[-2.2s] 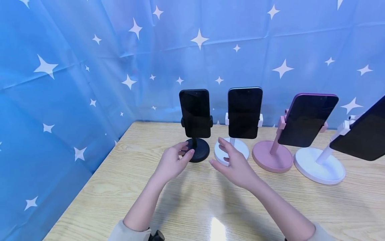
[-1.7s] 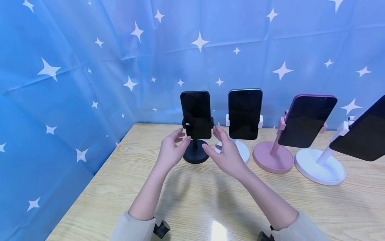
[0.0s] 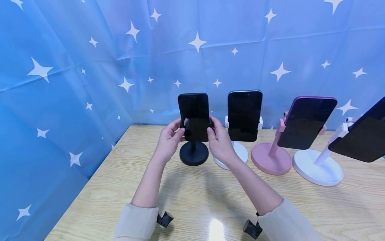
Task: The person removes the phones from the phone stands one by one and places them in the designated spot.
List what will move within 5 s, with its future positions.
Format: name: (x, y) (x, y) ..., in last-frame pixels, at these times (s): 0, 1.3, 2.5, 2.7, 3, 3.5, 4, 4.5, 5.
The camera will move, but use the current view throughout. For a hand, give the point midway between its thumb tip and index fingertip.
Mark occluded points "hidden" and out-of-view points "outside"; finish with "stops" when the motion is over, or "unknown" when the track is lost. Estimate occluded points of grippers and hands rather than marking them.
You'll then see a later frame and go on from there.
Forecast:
black phone: (194, 117) (195, 123) (223, 141) (236, 146) (250, 151) (265, 161) (271, 168) (271, 169) (265, 165)
black phone stand: (194, 147) (193, 150) (215, 175) (223, 180) (234, 186) (243, 193) (243, 195) (242, 195) (243, 191)
left hand: (189, 123) (189, 129) (212, 150) (223, 154) (236, 158) (249, 168) (251, 174) (254, 161) (262, 168)
right hand: (214, 121) (213, 129) (247, 150) (258, 155) (272, 161) (290, 172) (295, 180) (297, 165) (263, 155)

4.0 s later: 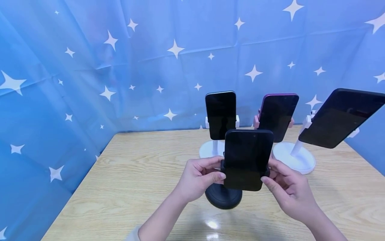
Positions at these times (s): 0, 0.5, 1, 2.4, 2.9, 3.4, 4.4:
left hand: (231, 169) (231, 156) (239, 161) (238, 170) stops
right hand: (267, 170) (268, 155) (240, 150) (234, 137) (235, 136) (233, 135) (232, 138)

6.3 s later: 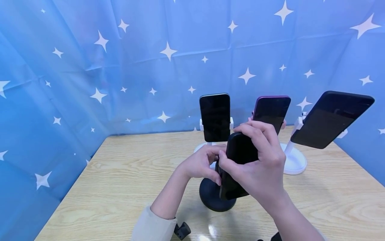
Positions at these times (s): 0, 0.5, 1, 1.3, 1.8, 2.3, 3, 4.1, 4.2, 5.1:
black phone: (239, 164) (243, 169) (265, 174) (283, 178) (290, 184) (286, 191) (271, 205) (268, 208) (268, 208) (267, 211)
black phone stand: hidden (221, 189) (225, 185) (227, 184) (227, 185) (227, 185) (218, 181) (176, 147) stops
right hand: (233, 141) (242, 147) (269, 153) (277, 151) (282, 156) (272, 163) (257, 177) (254, 183) (254, 183) (254, 188)

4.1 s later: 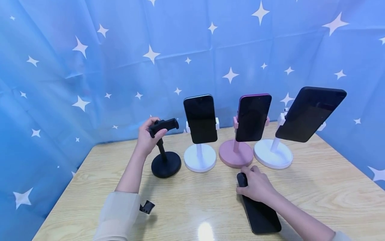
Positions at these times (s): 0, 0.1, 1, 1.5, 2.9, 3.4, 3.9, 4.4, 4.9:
left hand: (169, 128) (169, 128) (166, 127) (165, 126) (163, 142) (185, 145) (192, 125) (194, 121) (194, 121)
right hand: (244, 180) (243, 180) (244, 185) (244, 185) (244, 186) (225, 170) (220, 130) (220, 120) (219, 122)

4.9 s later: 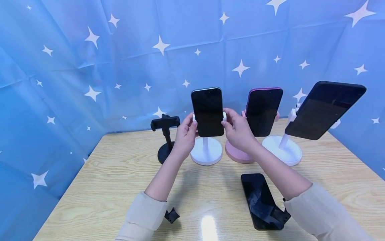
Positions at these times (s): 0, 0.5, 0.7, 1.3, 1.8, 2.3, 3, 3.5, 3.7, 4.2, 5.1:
phone with light blue edges: (208, 112) (208, 116) (210, 123) (215, 145) (217, 148) (216, 147) (213, 148) stops
white phone stand: (206, 143) (206, 149) (207, 156) (209, 176) stops
left hand: (201, 115) (200, 119) (201, 126) (207, 149) (208, 153) (209, 152) (213, 153) (204, 160) (205, 160) (206, 161) (210, 161)
right hand: (227, 116) (229, 123) (232, 130) (238, 151) (239, 155) (238, 141) (199, 135) (206, 131) (205, 131) (206, 132) (206, 134)

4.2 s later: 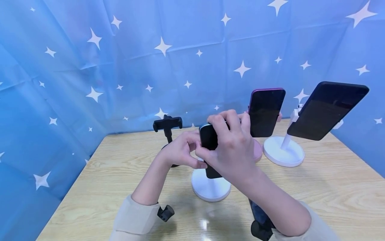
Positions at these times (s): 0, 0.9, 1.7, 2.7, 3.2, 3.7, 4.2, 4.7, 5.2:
phone with light blue edges: (215, 149) (216, 150) (214, 153) (216, 155) (219, 155) (221, 158) (245, 164) (280, 178) (294, 198)
white phone stand: (209, 178) (210, 179) (209, 179) (209, 177) (209, 175) (208, 174) (210, 171) (208, 161) (205, 144)
left hand: (208, 161) (213, 161) (212, 161) (217, 155) (220, 152) (222, 149) (224, 151) (218, 134) (217, 117)
right hand: (209, 132) (210, 134) (206, 137) (213, 136) (219, 131) (222, 135) (241, 137) (267, 155) (276, 175)

